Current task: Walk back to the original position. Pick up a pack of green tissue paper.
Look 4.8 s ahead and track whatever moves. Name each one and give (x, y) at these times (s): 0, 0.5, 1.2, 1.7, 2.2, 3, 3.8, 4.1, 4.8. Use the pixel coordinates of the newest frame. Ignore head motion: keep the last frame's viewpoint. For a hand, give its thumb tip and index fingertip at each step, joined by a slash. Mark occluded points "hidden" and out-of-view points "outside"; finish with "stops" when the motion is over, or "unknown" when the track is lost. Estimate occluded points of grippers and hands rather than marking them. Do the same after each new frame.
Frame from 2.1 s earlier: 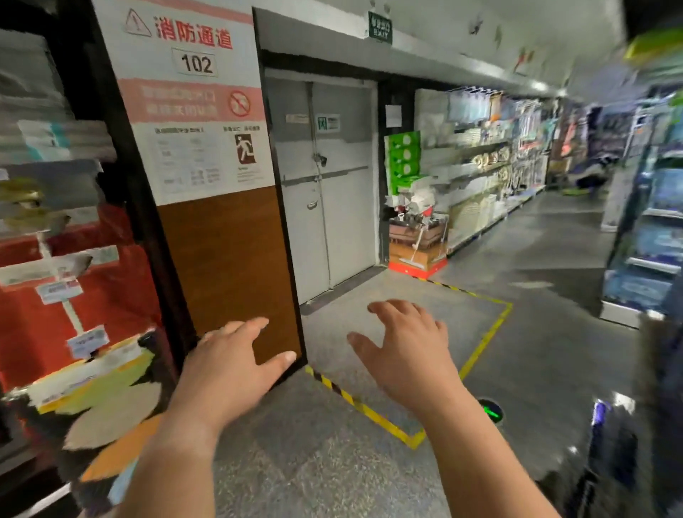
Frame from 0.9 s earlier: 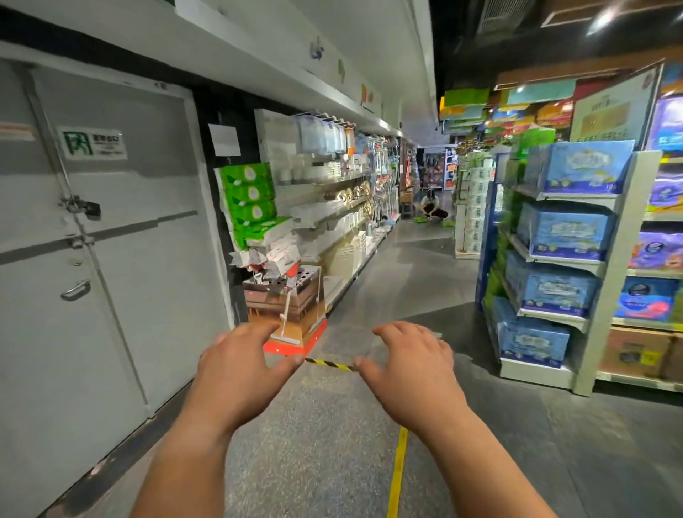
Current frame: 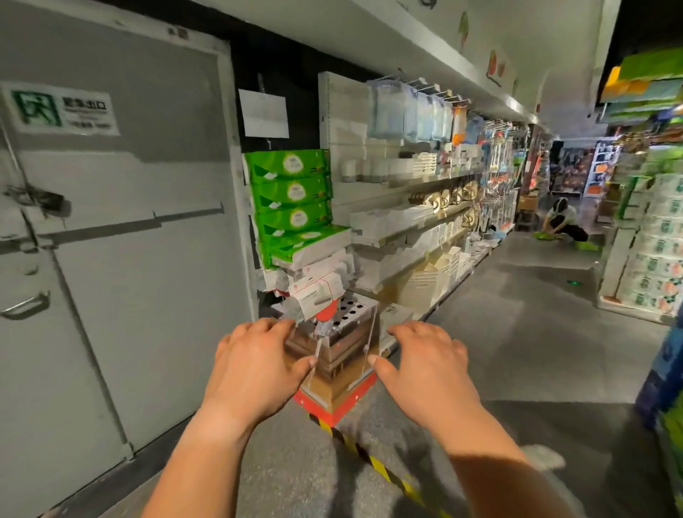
green tissue paper pack: (309, 245) (309, 245) (309, 245) (309, 245) (309, 245) (310, 244) (312, 247) (313, 243) (301, 221)
left hand: (319, 353)/(297, 314) (345, 264)/(332, 250) (345, 227)/(331, 223) (324, 219)/(307, 221) (307, 232)/(291, 234) (293, 233)/(271, 242) (295, 235)/(277, 247) (299, 231)/(278, 239) (288, 208)/(274, 213)
right hand: (367, 351)/(386, 325) (374, 259)/(382, 250) (363, 225)/(362, 221) (341, 215)/(342, 212) (325, 225)/(327, 221) (326, 224)/(327, 224) (327, 223)/(323, 227) (325, 221)/(324, 221) (311, 198)/(303, 195)

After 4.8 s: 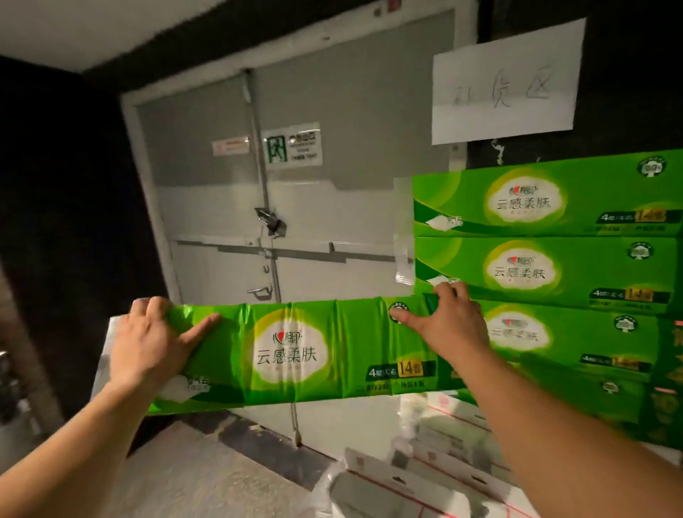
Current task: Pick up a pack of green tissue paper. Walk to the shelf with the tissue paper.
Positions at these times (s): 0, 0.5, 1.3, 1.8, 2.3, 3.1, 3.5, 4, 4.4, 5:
green tissue paper pack: (304, 352) outside outside outside outside outside outside outside outside outside
left hand: (214, 315)/(169, 313) outside outside outside outside outside outside outside outside outside
right hand: (393, 308)/(437, 288) (102, 286)/(161, 266) outside outside outside outside outside outside outside outside

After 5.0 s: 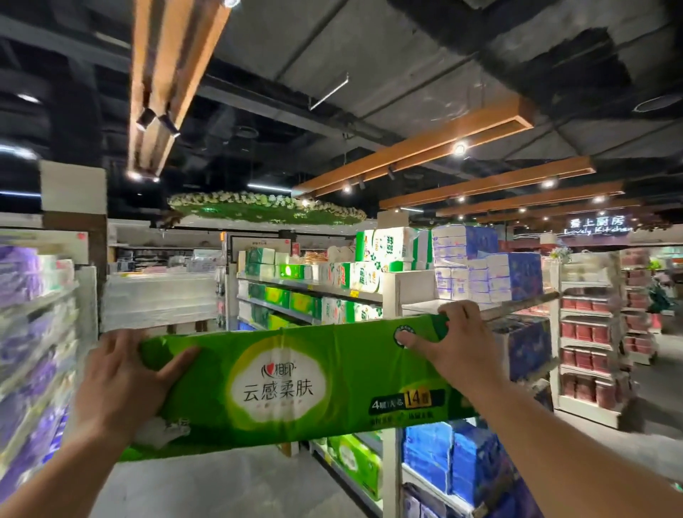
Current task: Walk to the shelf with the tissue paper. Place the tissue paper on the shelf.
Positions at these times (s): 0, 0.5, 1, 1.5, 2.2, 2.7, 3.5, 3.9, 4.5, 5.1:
green tissue paper pack: (297, 386) (268, 342) (245, 322) (227, 301) (214, 290) (215, 281) (237, 271) (254, 269) (265, 268) (270, 270)
left hand: (193, 349)/(153, 348) (201, 321)/(174, 321) (198, 306)/(179, 307) (190, 288)/(173, 289) (189, 282)/(178, 281) (195, 274)/(187, 274) (224, 265)/(219, 265) (245, 264)/(242, 263) (260, 262)/(261, 261) (263, 264)/(265, 264)
right hand: (400, 333)/(439, 316) (333, 314)/(361, 302) (291, 302)/(315, 296) (261, 285)/(279, 281) (239, 280)/(255, 276) (235, 273)/(248, 270) (250, 264)/(261, 262) (262, 263)/(273, 260) (269, 262)/(278, 261) (275, 266)/(283, 264)

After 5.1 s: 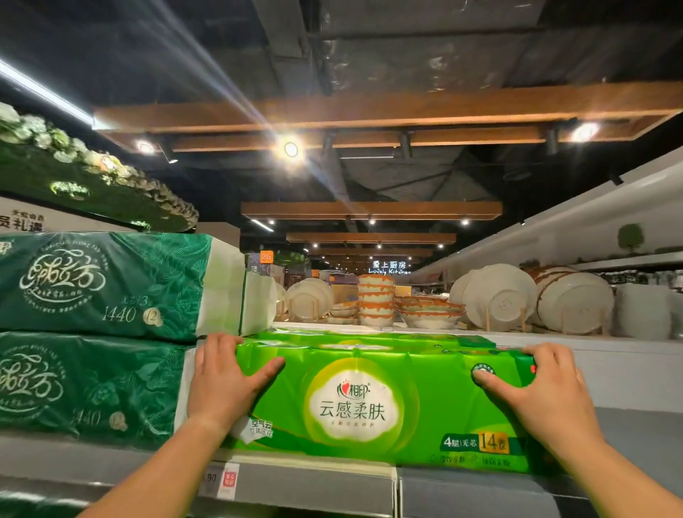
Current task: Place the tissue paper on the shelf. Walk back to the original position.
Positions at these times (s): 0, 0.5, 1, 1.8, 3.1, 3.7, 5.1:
green tissue paper pack: (376, 404) (370, 387) (370, 385) (377, 383) hidden hidden hidden
left hand: (280, 355)/(240, 344) (287, 348)/(249, 338) (296, 346)/(261, 334) (328, 366)/(294, 319) unknown
right hand: (480, 374)/(522, 355) (459, 368)/(498, 352) (456, 363)/(497, 345) (445, 365)/(476, 335) unknown

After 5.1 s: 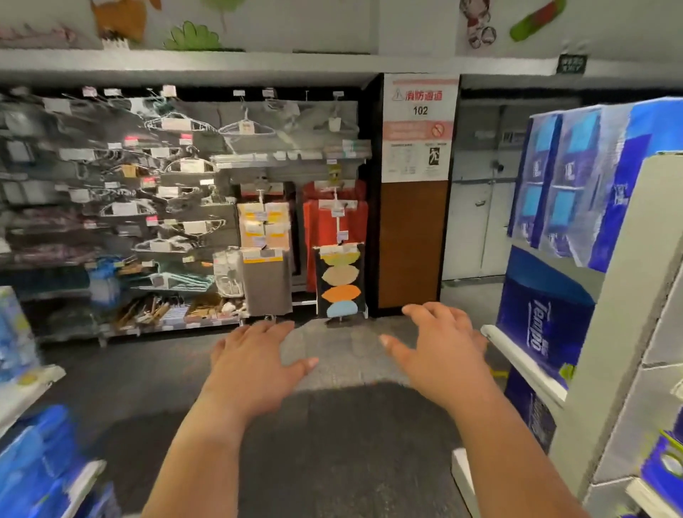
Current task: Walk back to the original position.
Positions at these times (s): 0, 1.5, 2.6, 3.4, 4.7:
left hand: (314, 352)/(291, 314) (456, 189)/(453, 184) (554, 177)/(550, 174) (605, 167)/(599, 162) (608, 157)/(601, 152)
right hand: (382, 332)/(402, 299) (478, 189)/(492, 187) (570, 173)/(582, 170) (622, 165)/(632, 161) (628, 159)/(633, 155)

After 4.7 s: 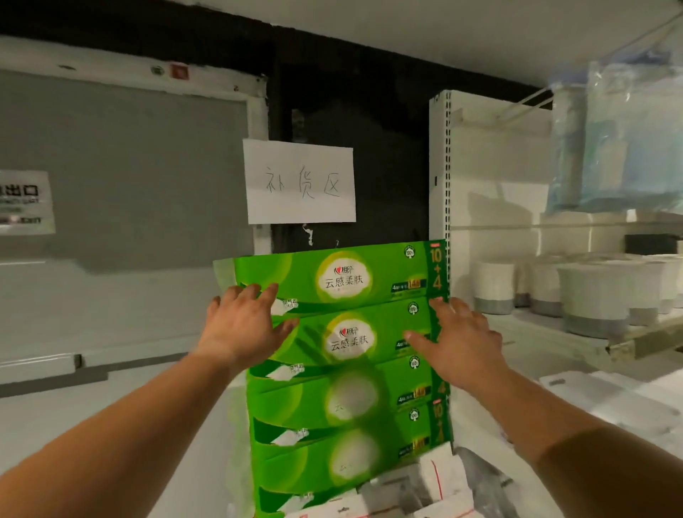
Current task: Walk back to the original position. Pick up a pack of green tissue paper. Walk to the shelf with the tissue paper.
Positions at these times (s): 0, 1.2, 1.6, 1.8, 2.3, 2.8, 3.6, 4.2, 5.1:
green tissue paper pack: (344, 278) (353, 279) (358, 276) (362, 273) (298, 280) hidden hidden hidden hidden
left hand: (298, 316)/(275, 279) (310, 277)/(304, 249) (318, 280)/(311, 238) (322, 281)/(312, 232) (243, 308)/(233, 216) unknown
right hand: (405, 330)/(432, 298) (385, 270)/(363, 242) (399, 269)/(368, 239) (401, 273)/(372, 231) (351, 298)/(324, 226) outside unknown

